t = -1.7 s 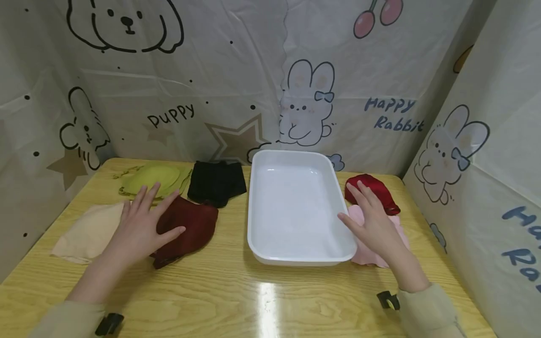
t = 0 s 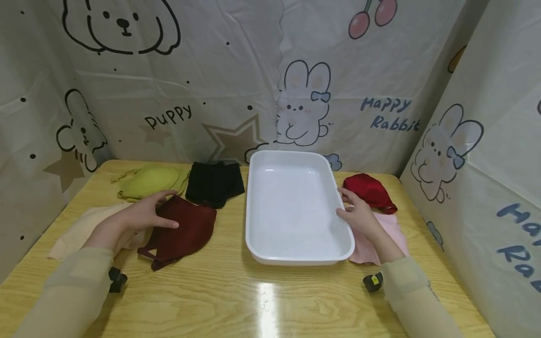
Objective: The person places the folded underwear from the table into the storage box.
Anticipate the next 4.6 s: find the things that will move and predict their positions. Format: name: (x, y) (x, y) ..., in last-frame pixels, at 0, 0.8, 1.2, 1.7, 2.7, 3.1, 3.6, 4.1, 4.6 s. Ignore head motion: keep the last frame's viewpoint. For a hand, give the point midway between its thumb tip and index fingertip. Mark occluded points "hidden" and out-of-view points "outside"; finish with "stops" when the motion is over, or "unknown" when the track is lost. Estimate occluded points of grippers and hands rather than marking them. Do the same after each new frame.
maroon folded bra: (183, 229) (186, 233) (198, 234) (202, 234) (201, 232) (199, 228) (198, 224) (196, 212) (210, 200)
left hand: (180, 206) (181, 209) (182, 214) (195, 212) (192, 209) (189, 199) (190, 195) (186, 184) (195, 173)

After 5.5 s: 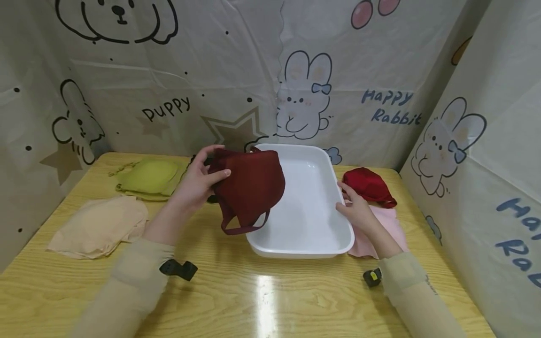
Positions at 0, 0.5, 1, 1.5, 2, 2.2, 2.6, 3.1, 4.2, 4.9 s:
maroon folded bra: (249, 185) (272, 186) (287, 197) (292, 208) (291, 216) (293, 219) (293, 222) stops
left hand: (228, 158) (251, 162) (270, 174) (279, 186) (283, 193) (284, 196) (285, 202) (284, 207) (277, 194) (267, 177)

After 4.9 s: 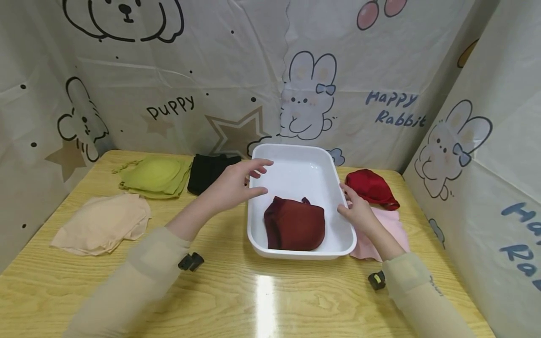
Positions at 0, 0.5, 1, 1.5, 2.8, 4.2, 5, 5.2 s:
left hand: (270, 177) (254, 171) (228, 167) (196, 166) (135, 180) (129, 207) (129, 209) (131, 204)

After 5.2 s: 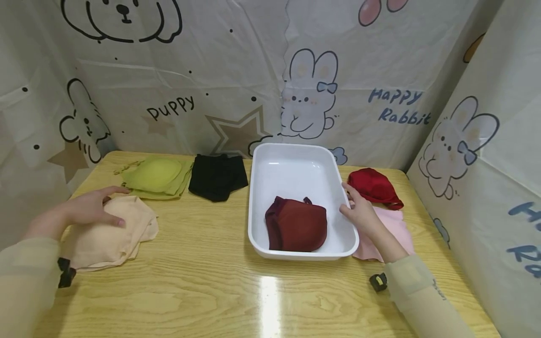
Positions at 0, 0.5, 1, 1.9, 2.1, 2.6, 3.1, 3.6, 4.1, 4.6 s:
beige folded bra: (109, 231) (114, 234) (119, 229) (139, 213) (144, 209) (156, 202) (167, 191) (179, 182) (194, 171) (213, 157)
left hand: (133, 205) (135, 203) (143, 198) (156, 184) (158, 179) (164, 171) (168, 162) (176, 152) (187, 141) (202, 131)

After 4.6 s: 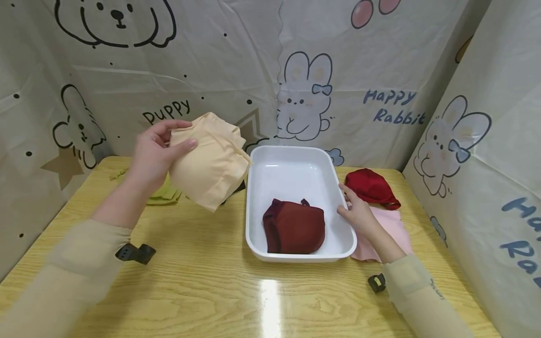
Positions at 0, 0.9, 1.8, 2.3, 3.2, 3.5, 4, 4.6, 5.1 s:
beige folded bra: (208, 160) (235, 149) (264, 156) (277, 165) (285, 173) (286, 174) (285, 175) (289, 180) (289, 181)
left hand: (197, 134) (219, 130) (248, 139) (262, 149) (273, 159) (277, 160) (280, 166) (281, 171) (279, 172)

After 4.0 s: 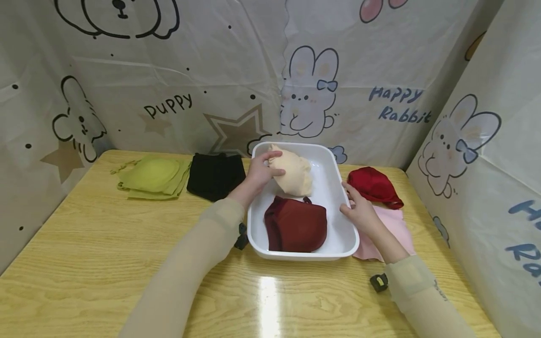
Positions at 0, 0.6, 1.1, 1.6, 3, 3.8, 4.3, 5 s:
left hand: (282, 163) (283, 168) (282, 170) (284, 166) (278, 155) (263, 154) (248, 153) (224, 153)

